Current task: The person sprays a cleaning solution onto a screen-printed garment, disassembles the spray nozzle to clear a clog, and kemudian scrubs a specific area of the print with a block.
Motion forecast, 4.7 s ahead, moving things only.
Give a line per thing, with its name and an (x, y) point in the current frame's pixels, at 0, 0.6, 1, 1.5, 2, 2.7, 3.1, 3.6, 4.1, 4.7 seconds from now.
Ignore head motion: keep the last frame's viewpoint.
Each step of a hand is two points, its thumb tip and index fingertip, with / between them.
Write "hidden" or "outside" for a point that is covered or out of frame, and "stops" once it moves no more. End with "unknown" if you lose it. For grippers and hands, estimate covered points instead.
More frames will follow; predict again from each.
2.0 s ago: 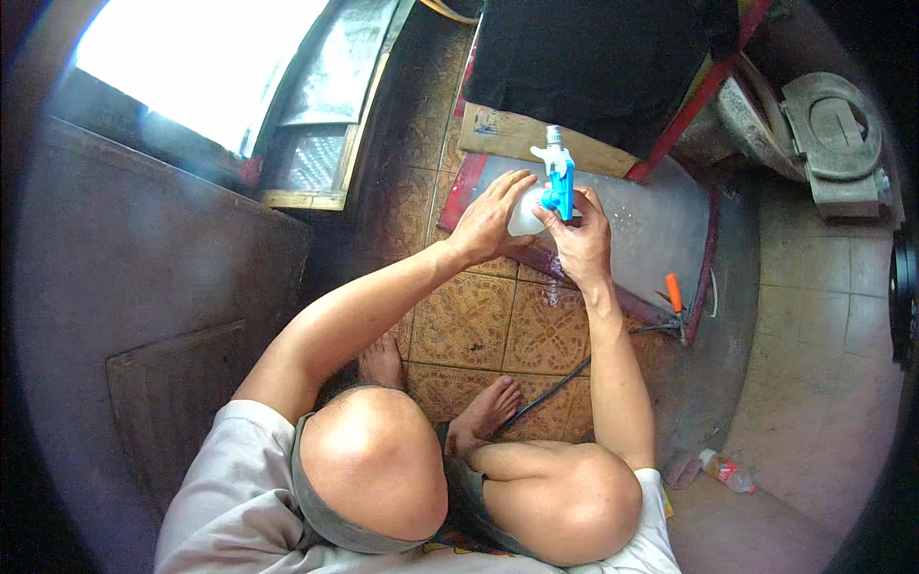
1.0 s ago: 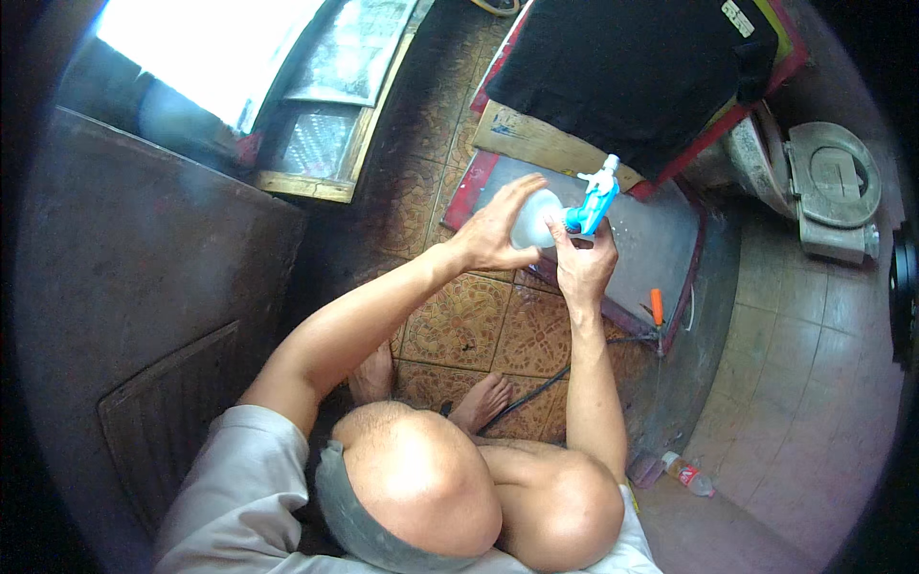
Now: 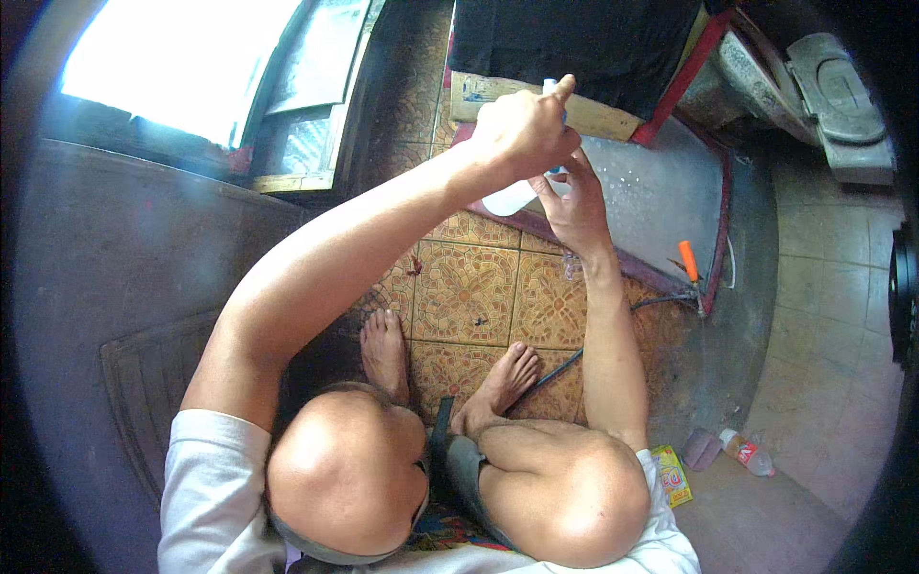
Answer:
white spray bottle with blue trigger: (517, 194) (515, 193) (515, 191) (518, 193) (518, 188) (514, 188) (533, 170) (679, 50) (689, 16) (684, 5)
left hand: (568, 139)/(561, 77) (557, 137)/(559, 80) (553, 137)/(556, 82) (555, 137)/(556, 84) (552, 136)/(555, 83) (547, 138)/(545, 73) (514, 237)/(498, 128) (677, 123)/(629, 26) (701, 63)/outside (701, 47)/outside
right hand: (514, 178)/(546, 150) (509, 175)/(542, 160) (512, 173)/(537, 153) (506, 179)/(540, 156) (504, 180)/(545, 158) (501, 173)/(525, 153) (545, 158)/(555, 155) outside unknown

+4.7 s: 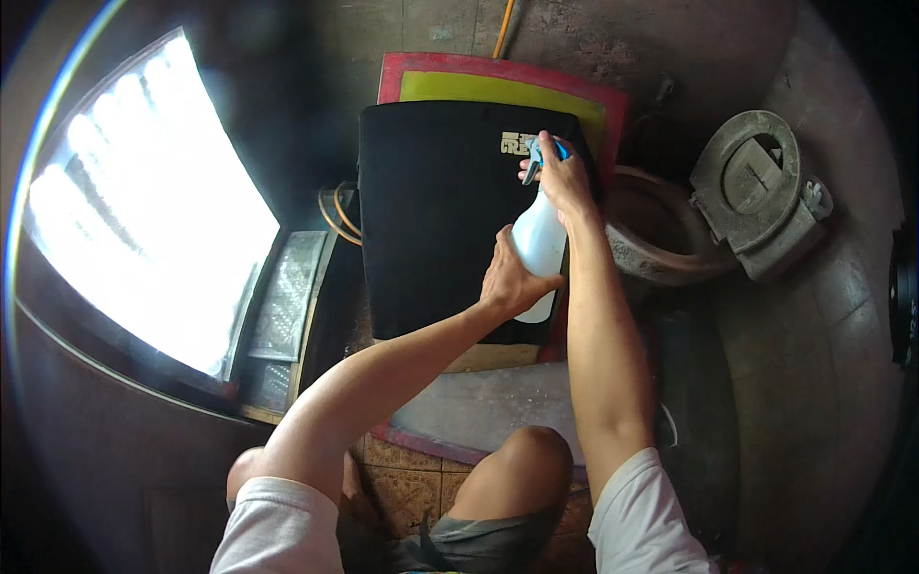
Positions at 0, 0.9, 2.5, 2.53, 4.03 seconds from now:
white spray bottle with blue trigger: (540, 240) (553, 275) (537, 242) (536, 241) (563, 255)
left hand: (557, 281)/(503, 227) (542, 162)/(556, 183) (550, 289)/(515, 237) (550, 289)/(516, 236) (546, 192)/(531, 188)
right hand: (540, 127)/(535, 142) (566, 164)/(582, 162) (534, 131)/(550, 142) (535, 130)/(549, 141) (584, 132)/(588, 137)

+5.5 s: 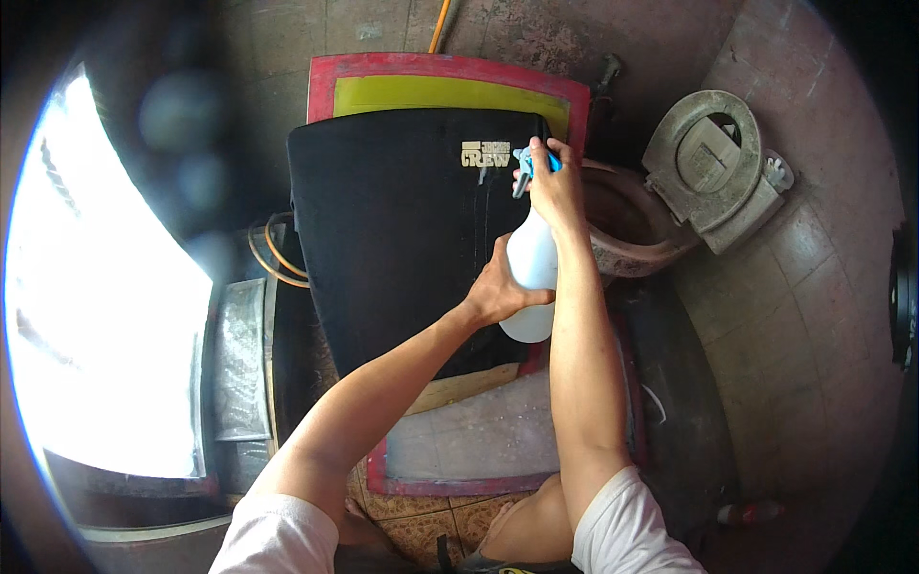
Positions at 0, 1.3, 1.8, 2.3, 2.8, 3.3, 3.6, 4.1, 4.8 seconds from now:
white spray bottle with blue trigger: (533, 258) (501, 258) (510, 261) (514, 256) (519, 253) (531, 251) (530, 253) (526, 263) (500, 260)
left hand: (553, 298)/(510, 238) (525, 298)/(479, 241) (540, 303)/(488, 245) (536, 295)/(492, 236) (539, 292)/(497, 230) (548, 292)/(508, 231) (549, 292)/(508, 232) (547, 303)/(502, 242) (529, 300)/(477, 243)
right hand: (533, 134)/(538, 144) (486, 136)/(496, 136) (491, 138)/(501, 145) (498, 136)/(507, 140) (517, 130)/(522, 139) (535, 137)/(540, 143) (529, 139)/(535, 144) (520, 146)/(531, 149) (483, 144)/(499, 141)

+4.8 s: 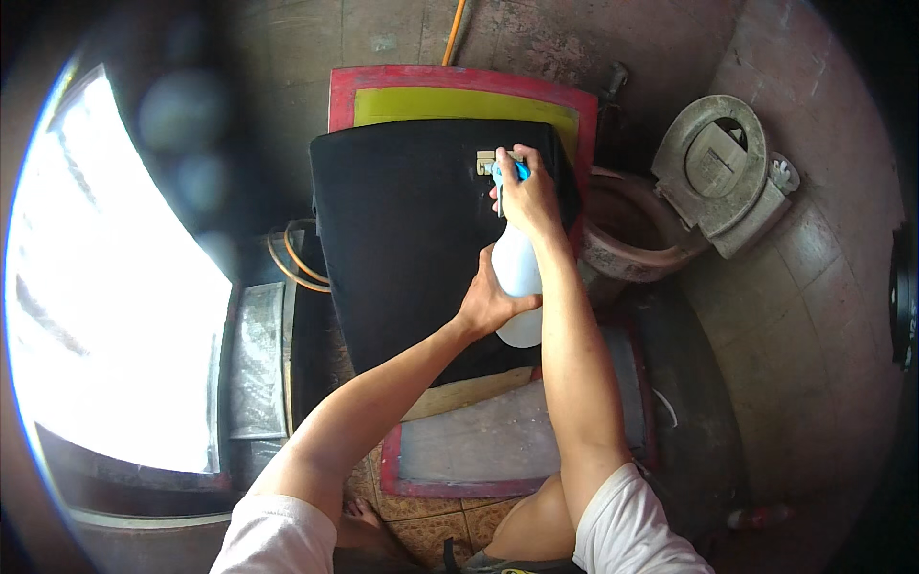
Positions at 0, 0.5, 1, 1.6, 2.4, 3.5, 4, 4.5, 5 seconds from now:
white spray bottle with blue trigger: (515, 264) (520, 255) (580, 337) (673, 542) (610, 537) stops
black printed T-shirt on a board: (431, 247) (431, 247) (431, 247) (431, 247) (431, 247) (441, 262) (346, 238) (452, 376) (478, 440)
yellow Daia detergent bag: hidden hidden outside outside outside (765, 511) (753, 471) (755, 447) (744, 401)
left hand: (543, 302)/(493, 248) (540, 296)/(497, 237) (585, 380)/(576, 301) (584, 381)/(601, 349) (597, 361)/(611, 332) (335, 265)/(341, 287) (260, 164)/(244, 189) (336, 219)/(325, 225) (428, 326)/(409, 320)
right hand: (498, 152)/(513, 149) (519, 136)/(526, 142) (610, 297)/(608, 295) (658, 542)/(648, 546) outside (791, 510)/(793, 507) (781, 463)/(788, 461) (789, 444)/(793, 435) (777, 399)/(786, 386)

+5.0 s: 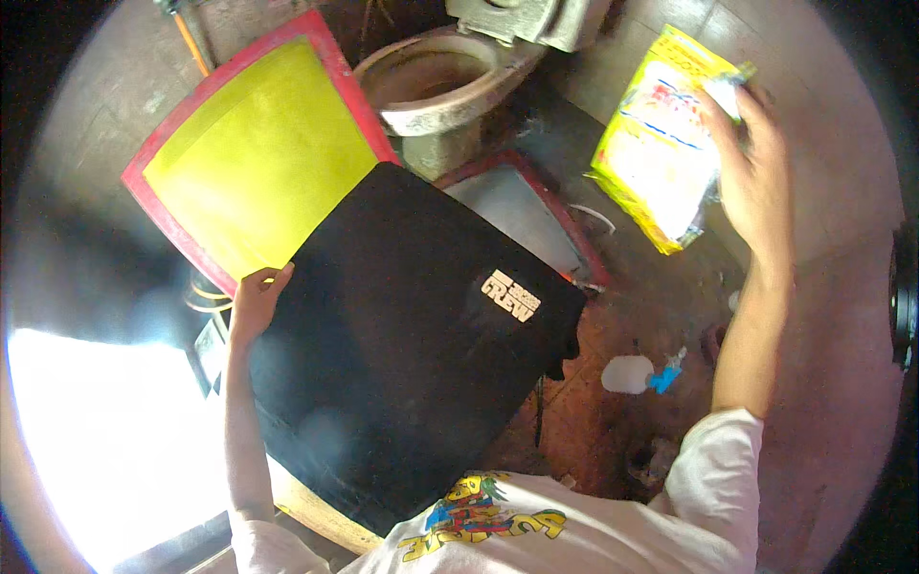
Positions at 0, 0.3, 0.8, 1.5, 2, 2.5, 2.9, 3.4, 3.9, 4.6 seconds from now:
yellow Daia detergent bag: (669, 136) (436, 144) (310, 184) (367, 197) (378, 200) (379, 201) (357, 197) (322, 185) (317, 184) (309, 186)
left hand: (290, 270)/(280, 277) (307, 231)/(302, 203) (282, 217)/(349, 181) (293, 197)/(357, 184) (290, 201)/(353, 184) (305, 204)/(359, 182) (306, 212)/(353, 188) (277, 208)/(319, 184) (274, 211)/(315, 187) (275, 210)/(311, 187)
right hand: (707, 106)/(712, 88) (469, 62)/(463, 76) (298, 169)/(312, 151) (380, 271)/(353, 248) (383, 274)/(371, 250) (348, 248)/(338, 226) (385, 235)/(375, 223) (527, 297)/(525, 283) (528, 288)/(531, 277) (544, 307)/(543, 295)

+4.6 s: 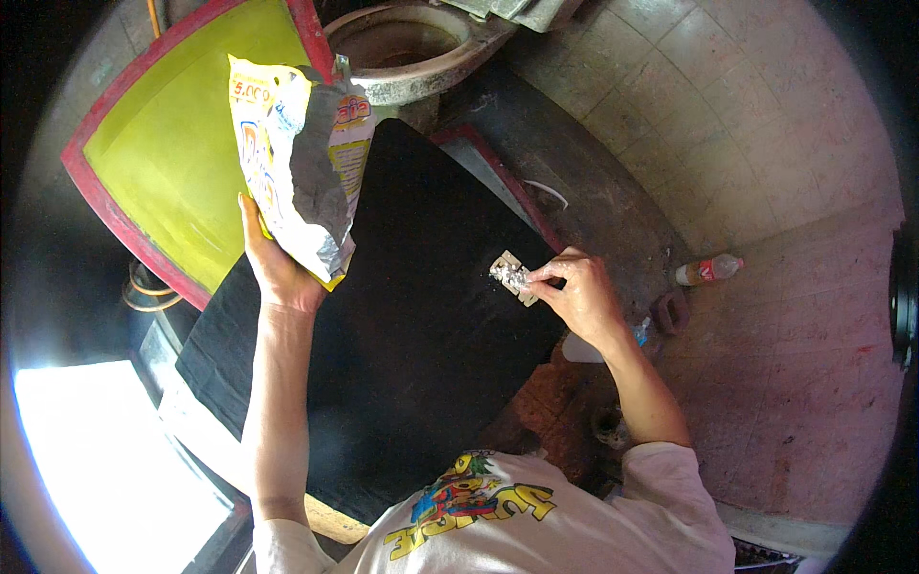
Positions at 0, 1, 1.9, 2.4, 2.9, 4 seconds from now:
yellow Daia detergent bag: (296, 165) hidden (289, 170) (296, 169) (279, 151) (674, 361)
right hand: (533, 286)/(531, 274) (526, 282)/(508, 267) (534, 306)/(514, 280) (555, 265)/(556, 228) (332, 100)/(377, 104) (685, 366)/(683, 377)

